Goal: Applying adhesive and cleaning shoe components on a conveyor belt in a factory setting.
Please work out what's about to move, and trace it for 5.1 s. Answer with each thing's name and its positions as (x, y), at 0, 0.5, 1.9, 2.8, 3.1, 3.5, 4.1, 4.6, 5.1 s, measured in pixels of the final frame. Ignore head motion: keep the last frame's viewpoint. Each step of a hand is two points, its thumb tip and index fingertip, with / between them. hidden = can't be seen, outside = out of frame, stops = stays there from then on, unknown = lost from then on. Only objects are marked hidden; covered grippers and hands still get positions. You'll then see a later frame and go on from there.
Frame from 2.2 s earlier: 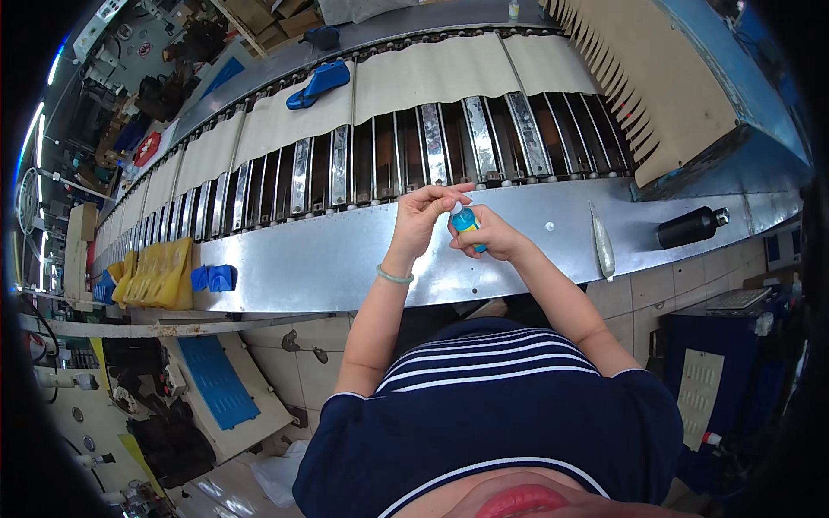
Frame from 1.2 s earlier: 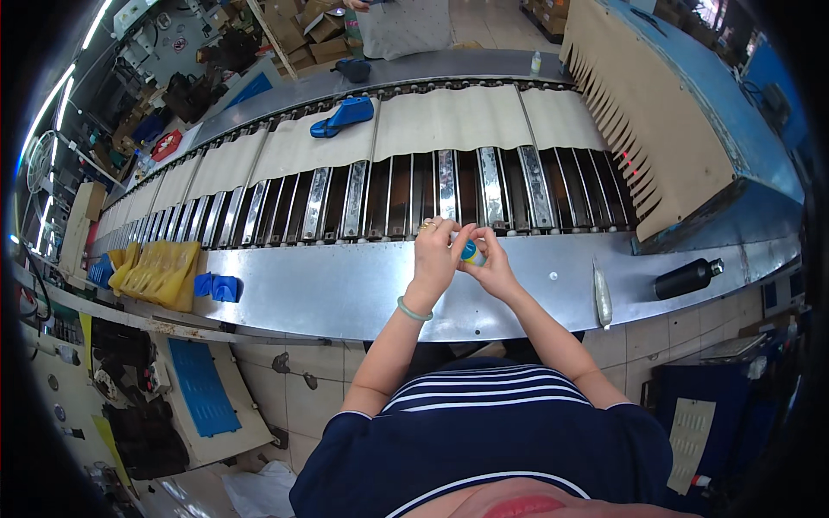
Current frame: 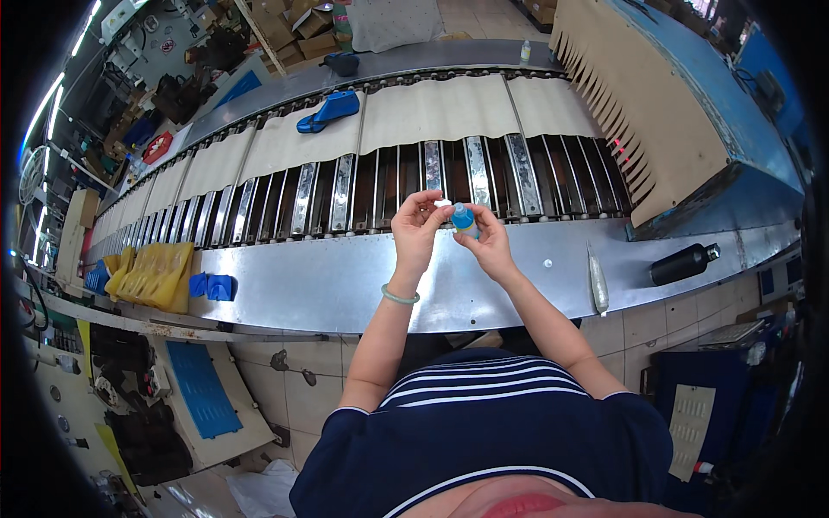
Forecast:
small blue bottle with yellow label: (465, 221) (487, 230) (500, 235) stops
small white bottle cap: (443, 203) (392, 239) (376, 252) (380, 252) (423, 229) (504, 220) hidden hidden (508, 224)
left hand: (448, 209)/(439, 192) (401, 239)/(394, 228) (382, 251)/(374, 245) (385, 251)/(376, 245) (428, 235)/(420, 225) (506, 227)/(506, 216) (506, 232)/(514, 219) (512, 232)/(513, 221) (512, 237)/(510, 216)
right hand: (454, 238)/(460, 208) (476, 237)/(487, 215) (489, 242)/(500, 226) stops

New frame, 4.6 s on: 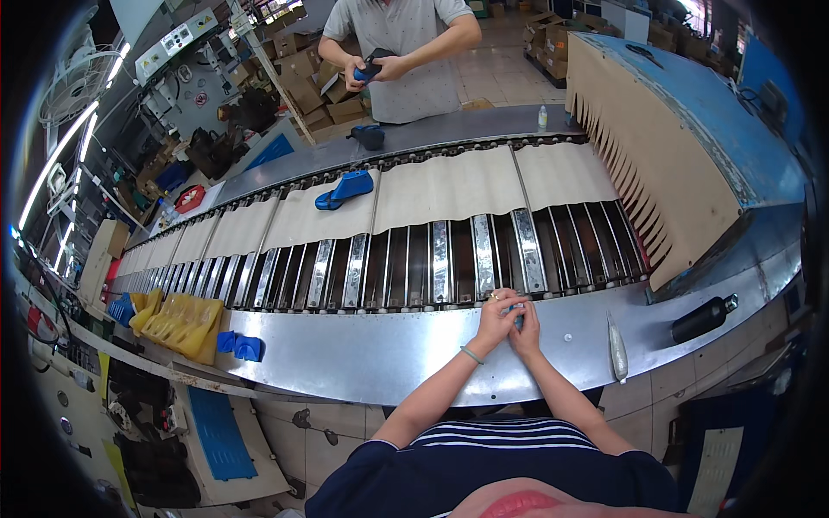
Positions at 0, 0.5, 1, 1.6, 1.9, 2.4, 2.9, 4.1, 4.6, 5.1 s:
small blue bottle with yellow label: (518, 319) (516, 313) (519, 311) (522, 310) (522, 311) (615, 303) (663, 321) stops
small white bottle cap: hidden (517, 305) (521, 304) (524, 304) (523, 302) (622, 295) (673, 313) stops
small translucent nozzle cap: (567, 338) (567, 338) (567, 338) (567, 338) (567, 338) (567, 338) (567, 338) (584, 329) stops
left hand: (523, 312)/(525, 301) (524, 316)/(522, 294) (527, 310)/(525, 300) (525, 310)/(527, 299) (503, 325)/(494, 298) (347, 370)/(343, 362) (363, 366)/(356, 361) (372, 368)/(366, 364) (376, 371)/(372, 367) (379, 371)/(375, 367)
right hand: (509, 317)/(519, 301) (507, 316)/(518, 300) (512, 317)/(521, 300) (514, 315)/(524, 299) (508, 313)/(520, 299) (593, 304)/(612, 295) (649, 322)/(673, 318) (580, 328)/(584, 324) stops

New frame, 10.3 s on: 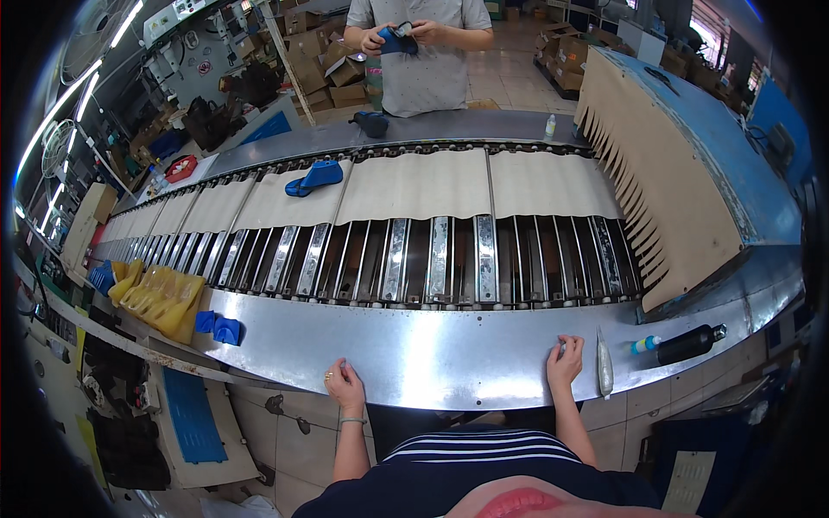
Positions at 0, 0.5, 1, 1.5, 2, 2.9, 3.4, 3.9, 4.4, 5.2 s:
left hand: (347, 365)/(343, 361) (347, 366)/(344, 361) (348, 365)/(345, 361) (349, 366)/(345, 360) (368, 369)/(369, 354) (437, 357)/(438, 349) (389, 341)/(389, 332) (397, 339)/(396, 332) stops

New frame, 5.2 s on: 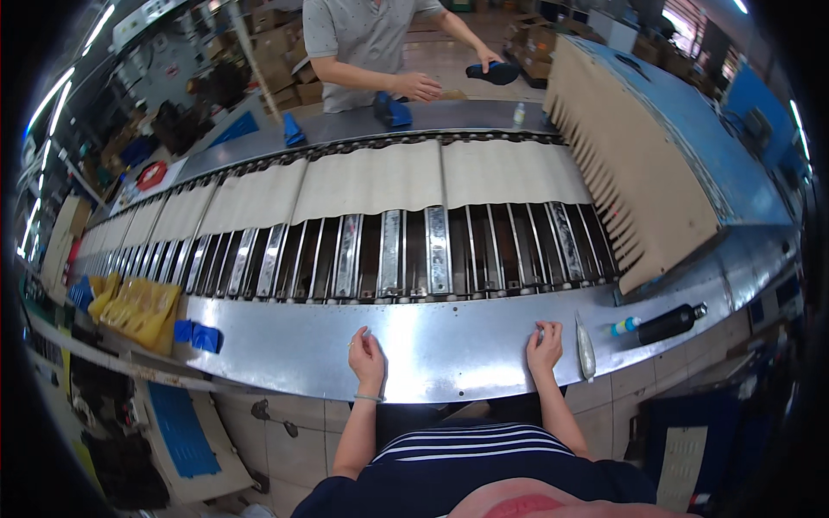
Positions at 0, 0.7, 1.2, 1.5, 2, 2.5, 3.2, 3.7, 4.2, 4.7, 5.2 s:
small translucent nozzle cap: (540, 334) (540, 331) (541, 332) (541, 332) (542, 331) (546, 332) (550, 332) (544, 333) (587, 319) (532, 164) (508, 98)
right hand: (538, 333)/(541, 325) (537, 333)/(539, 325) (538, 332)/(540, 325) (539, 332)/(540, 324) (539, 333)/(542, 325) (543, 333)/(543, 326) (546, 331)/(546, 327) (543, 339)/(542, 332) (582, 320)/(589, 313) (534, 157)/(535, 152) (509, 93)/(509, 92)

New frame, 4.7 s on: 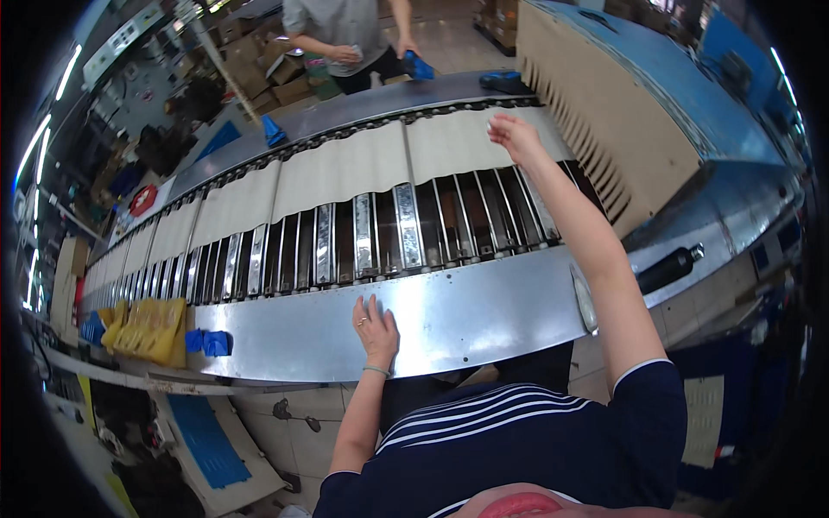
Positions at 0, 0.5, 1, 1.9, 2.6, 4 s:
small translucent nozzle cap: (491, 127) (460, 66) (468, 60) hidden hidden hidden
right hand: (491, 120)/(493, 115) (460, 61)/(461, 60) (469, 56)/(470, 56) (474, 58)/(479, 56) (485, 66)/(488, 48) (514, 329)/(528, 306)

